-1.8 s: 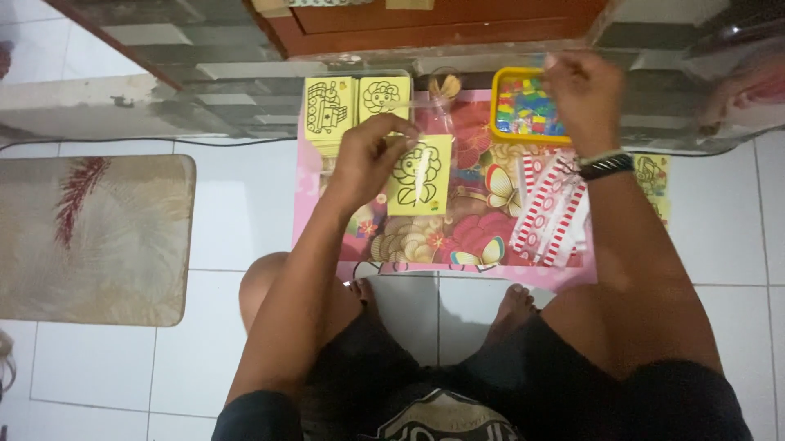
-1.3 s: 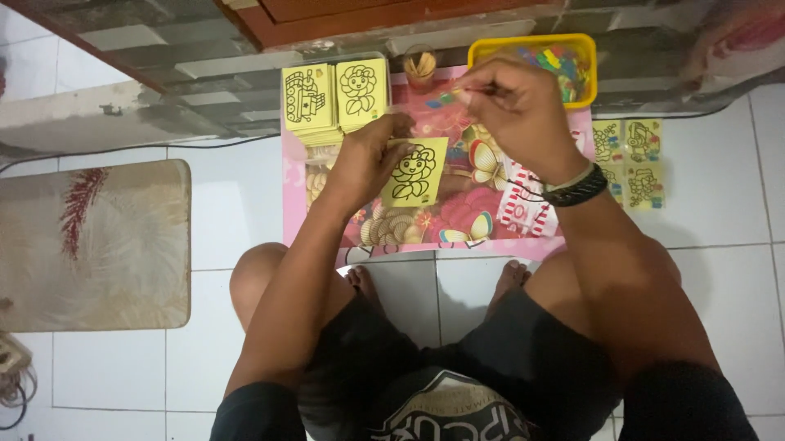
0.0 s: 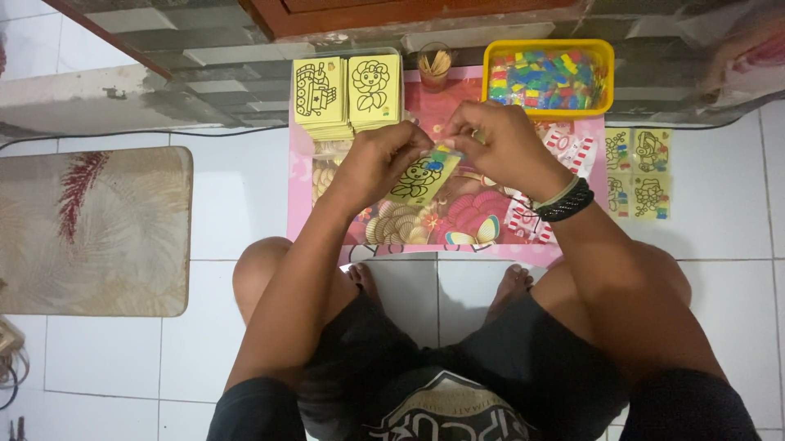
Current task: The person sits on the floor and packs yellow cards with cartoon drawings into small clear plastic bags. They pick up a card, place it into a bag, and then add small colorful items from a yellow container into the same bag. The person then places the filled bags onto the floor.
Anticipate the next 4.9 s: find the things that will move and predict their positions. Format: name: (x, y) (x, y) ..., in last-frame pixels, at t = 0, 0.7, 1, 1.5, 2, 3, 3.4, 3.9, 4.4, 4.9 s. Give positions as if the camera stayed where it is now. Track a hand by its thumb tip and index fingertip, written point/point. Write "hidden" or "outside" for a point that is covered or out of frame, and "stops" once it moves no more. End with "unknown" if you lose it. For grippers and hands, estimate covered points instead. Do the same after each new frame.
yellow card with flower drawing: (421, 176) (422, 166) (419, 97) (407, 67) (388, 69) (415, 118) (408, 97) (348, 76) stops
clear plastic bag: (426, 169) (426, 155) (431, 80) (428, 54) (409, 62) (427, 104) (422, 89) (367, 55) stops
strip of small colorful packets: (437, 160) (442, 157) (442, 123) (422, 101) (400, 108) (413, 137) (399, 119) (341, 104) stops
left hand: (427, 151)/(430, 148) (424, 129)/(424, 119) (414, 137)/(411, 105) (382, 98)/(367, 105) (394, 108)/(375, 107) (449, 146)/(377, 75) (428, 128)/(377, 70) (377, 115)/(321, 58) (372, 113)/(309, 58) (370, 117)/(312, 57)
right hand: (451, 142)/(445, 138) (437, 135)/(439, 134) (466, 55)/(468, 63) (478, 49)/(476, 51) (448, 76)/(467, 88) (446, 111)/(457, 121) (442, 98)/(436, 91) (447, 60)/(451, 64) (446, 55)/(455, 70) (463, 55)/(459, 51)

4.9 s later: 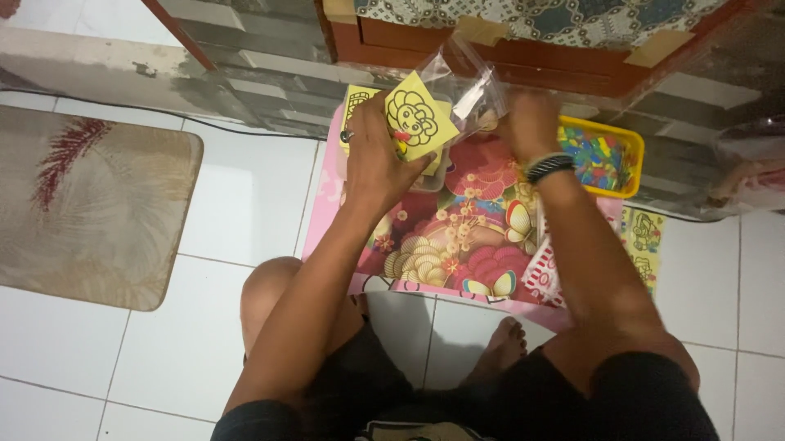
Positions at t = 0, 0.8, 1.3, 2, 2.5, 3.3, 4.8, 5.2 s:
yellow card with flower drawing: (415, 119) (455, 149) (472, 155) (484, 145) (487, 156) (493, 143) (470, 119) (464, 116)
clear plastic bag: (437, 103) (485, 148) (484, 154) (496, 145) (498, 158) (508, 145) (495, 115) (493, 113)
strip of small colorful packets: (401, 142) (440, 169) (453, 172) (471, 162) (477, 167) (475, 172) (461, 157) (467, 155)
left hand: (427, 158)/(389, 93) (460, 186)/(440, 119) (472, 187)/(451, 116) (465, 163)/(457, 126) (471, 161)/(459, 136) (461, 156)/(460, 150) (458, 153)/(441, 135) (459, 159)/(445, 135)
right hand: (511, 115)/(507, 110) (553, 155)/(552, 158) (516, 174)/(518, 173) (519, 160)/(523, 161) (517, 195)/(502, 157) (510, 191)/(511, 171) (548, 147)/(551, 146) (542, 153)/(561, 114)

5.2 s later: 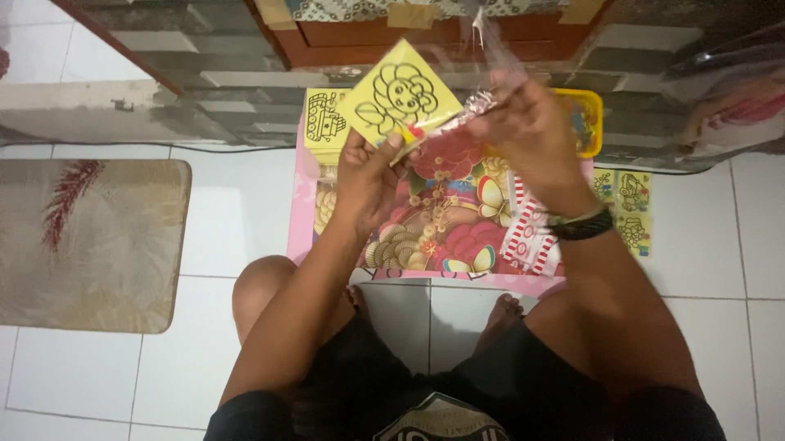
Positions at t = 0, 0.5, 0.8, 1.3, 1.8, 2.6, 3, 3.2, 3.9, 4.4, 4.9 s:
yellow card with flower drawing: (395, 98) (456, 186) (443, 191) (440, 180) (462, 161) (449, 154) (469, 152) (494, 150) (728, 167) (666, 212) (595, 186)
clear plastic bag: (422, 91) (458, 180) (446, 180) (442, 162) (464, 150) (452, 153) (472, 152) (498, 150) (732, 169) (668, 213) (596, 187)
strip of small colorful packets: (406, 135) (476, 200) (464, 209) (460, 198) (481, 177) (471, 166) (489, 175) (509, 173) (718, 195) (662, 232) (592, 207)
left hand: (400, 140)/(386, 120) (437, 171)/(424, 117) (428, 158)/(429, 143) (413, 157)/(432, 148) (442, 145)/(453, 125) (433, 144)/(436, 136) (443, 131)/(443, 118) (459, 140)/(454, 124) (641, 157)/(633, 139) (485, 187)/(484, 178) (472, 193)/(469, 186)
right hand: (470, 120)/(484, 80) (483, 150)/(478, 143) (472, 154)/(471, 141) (482, 138)/(494, 125) (486, 138)/(493, 116) (475, 144)/(479, 139) (496, 137)/(504, 132) (523, 134)/(529, 128) (728, 176)/(735, 184) (658, 219)/(665, 224) (595, 195)/(597, 193)

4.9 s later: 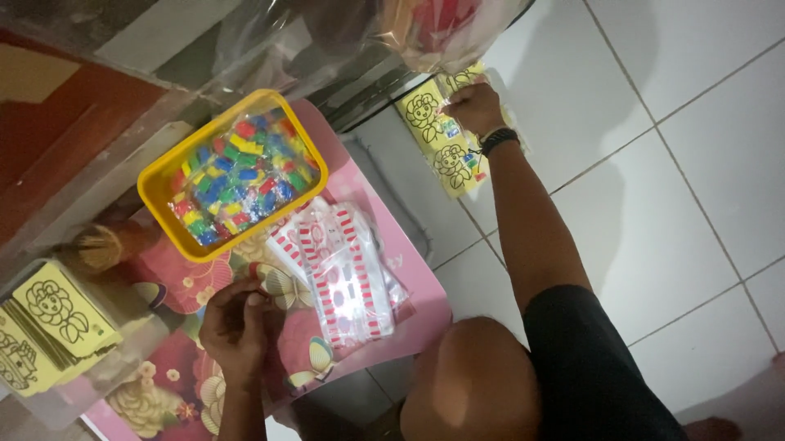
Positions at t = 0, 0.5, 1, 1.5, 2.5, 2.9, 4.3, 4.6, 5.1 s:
red and white striped pack of bags: (351, 279) (351, 279) (351, 279) (351, 279) (351, 279) (351, 279) (351, 279) (351, 279) (300, 336)
left hand: (254, 296)/(249, 285) (256, 294)/(253, 284) (272, 285)/(266, 279) (396, 156)/(400, 155) (394, 149)/(397, 150) (400, 150)/(399, 153) (183, 359)/(158, 372) (105, 420)/(106, 420) (246, 388)/(191, 329)
right hand: (444, 109)/(446, 103) (452, 107)/(442, 112) (453, 107)/(443, 109) (441, 107)/(446, 110) (430, 135)/(472, 106) (446, 159)/(496, 130) (303, 247)/(307, 235) (352, 224)/(349, 190) (279, 302)/(280, 299)

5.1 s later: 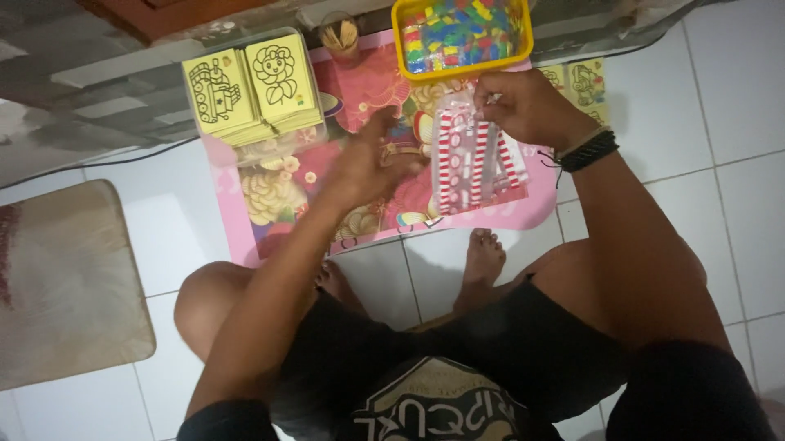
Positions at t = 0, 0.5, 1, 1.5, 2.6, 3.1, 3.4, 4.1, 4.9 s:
red and white striped pack of bags: (466, 154) (438, 152) (440, 161) (448, 156) (444, 160) (501, 139) (483, 148) stops
clear plastic bag: hidden hidden (467, 105) (474, 95) (524, 50) (528, 7) (431, 52) (335, 85) (357, 109)
left hand: (418, 171)/(398, 112) (431, 150)/(425, 147) (435, 156)/(427, 156) (436, 156)/(434, 151) (441, 158)/(437, 154) (499, 151)/(466, 120) (396, 84)/(396, 75) (327, 85)/(315, 45) (330, 88)/(330, 85)
right hand: (479, 112)/(482, 108) (474, 105)/(490, 120) (477, 110)/(479, 95) (489, 78)/(490, 71) (568, 10)/(581, 19) outside (500, 22)/(521, 18) (348, 81)/(350, 71) (371, 65)/(357, 39)

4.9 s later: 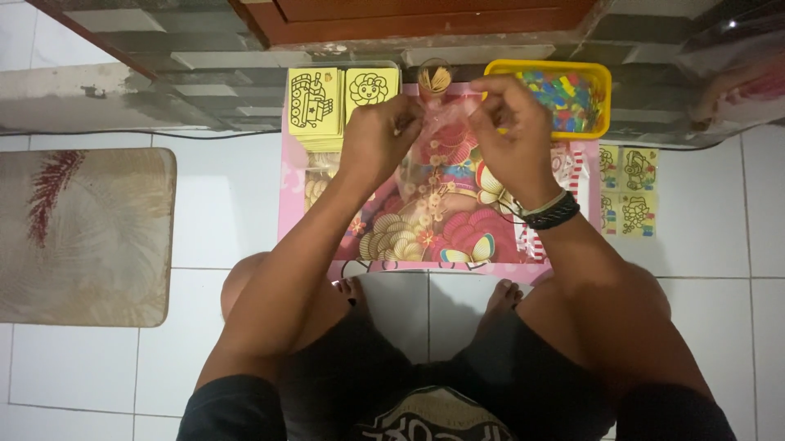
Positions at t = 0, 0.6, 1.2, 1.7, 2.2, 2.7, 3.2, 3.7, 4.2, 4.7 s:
clear plastic bag: (442, 147) (446, 147) (432, 165) (426, 197) (371, 231) (367, 230) (366, 230) (373, 230) stops
left hand: (419, 123)/(420, 120) (467, 183)/(453, 89) (447, 178)/(463, 135) (405, 198)/(420, 180) (370, 200)/(382, 203) (347, 223)/(384, 198) (356, 214)/(377, 202) (352, 218)/(389, 192) (348, 215)/(388, 187) (358, 216)/(381, 206)
right hand: (469, 113)/(465, 90) (458, 134)/(456, 129) (459, 133)/(475, 105) (444, 143)/(438, 127) (334, 135)/(326, 103) (348, 115)/(340, 115) (327, 132)/(331, 115) (347, 90)/(344, 95) (336, 96)/(340, 93) (328, 137)/(325, 103)

